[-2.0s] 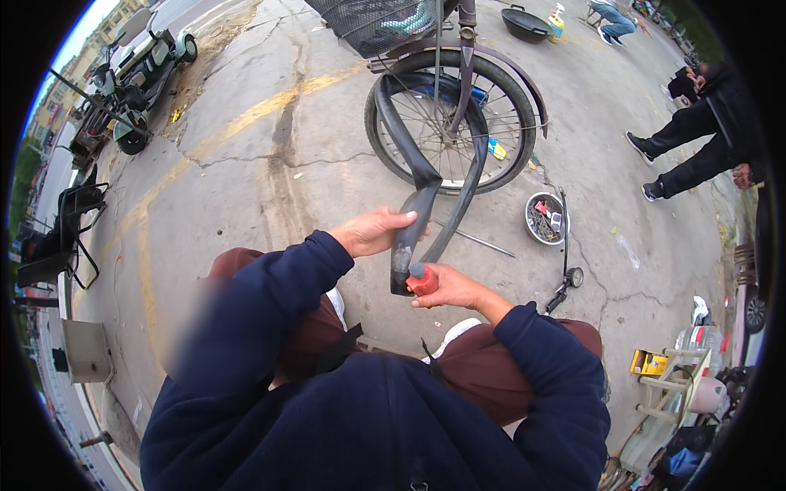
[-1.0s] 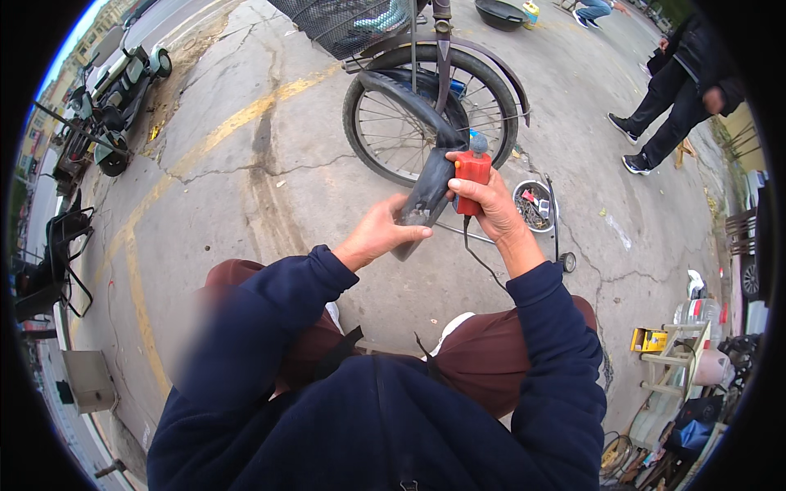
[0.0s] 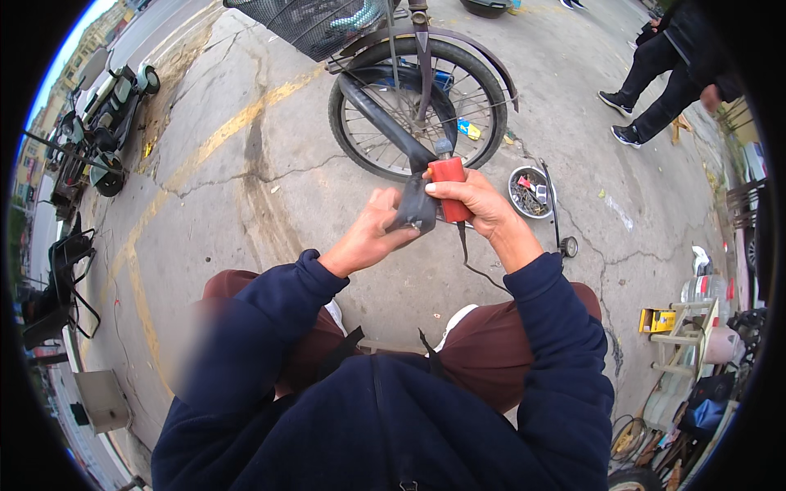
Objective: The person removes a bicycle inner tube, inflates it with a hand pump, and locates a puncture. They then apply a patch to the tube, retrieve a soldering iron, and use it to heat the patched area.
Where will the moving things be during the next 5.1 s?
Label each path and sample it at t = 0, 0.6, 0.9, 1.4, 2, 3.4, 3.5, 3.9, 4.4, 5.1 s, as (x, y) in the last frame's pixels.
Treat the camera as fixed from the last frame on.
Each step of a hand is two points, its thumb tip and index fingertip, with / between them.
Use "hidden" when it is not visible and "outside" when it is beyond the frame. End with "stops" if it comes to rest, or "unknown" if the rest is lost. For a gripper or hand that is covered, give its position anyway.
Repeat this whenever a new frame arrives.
black bicycle inner tube: (418, 160) (384, 190) (382, 186) (392, 188) (392, 188) (379, 186) (375, 186) (374, 190) (369, 190) (363, 191)
red corded rotary grinder: (451, 188) (425, 211) (475, 202) (466, 226) (539, 194) (483, 173) (474, 197) (450, 220) (437, 231) (432, 231)
left hand: (414, 238)/(420, 220) (421, 246)/(422, 240) (416, 227)/(426, 216) (419, 226)/(439, 215) (428, 226)/(435, 214) (420, 217)/(427, 203) (416, 216)/(423, 202) (413, 219)/(420, 204) (411, 220)/(417, 202) (405, 222)/(408, 216)
right hand: (430, 188)/(426, 177) (415, 205)/(398, 210) (458, 194)/(454, 190) (453, 217)/(443, 212) (537, 176)/(534, 176) (460, 166)/(484, 151) (456, 187)/(473, 170) (439, 209)/(445, 207) (421, 239)/(435, 222) (422, 242)/(441, 211)

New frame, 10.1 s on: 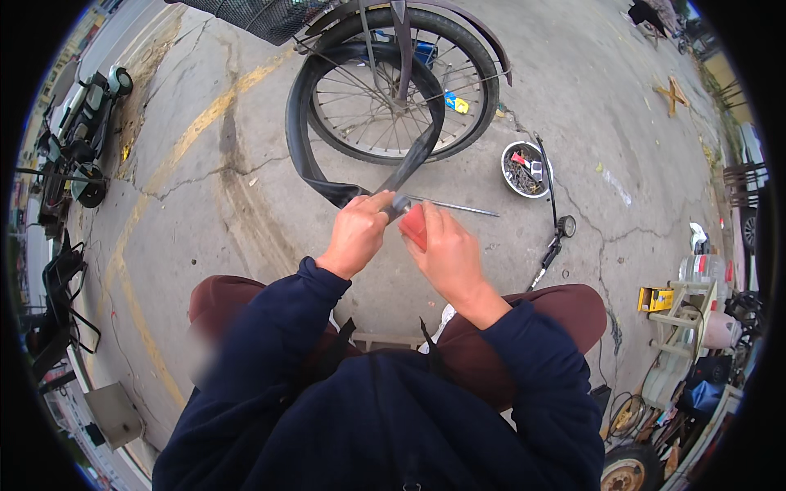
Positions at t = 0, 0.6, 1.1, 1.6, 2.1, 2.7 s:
left hand: (378, 222)/(384, 218) (378, 220)/(381, 219) (379, 224)/(379, 222) (380, 224)/(382, 221) (386, 215)/(394, 201) (391, 214)/(392, 203)

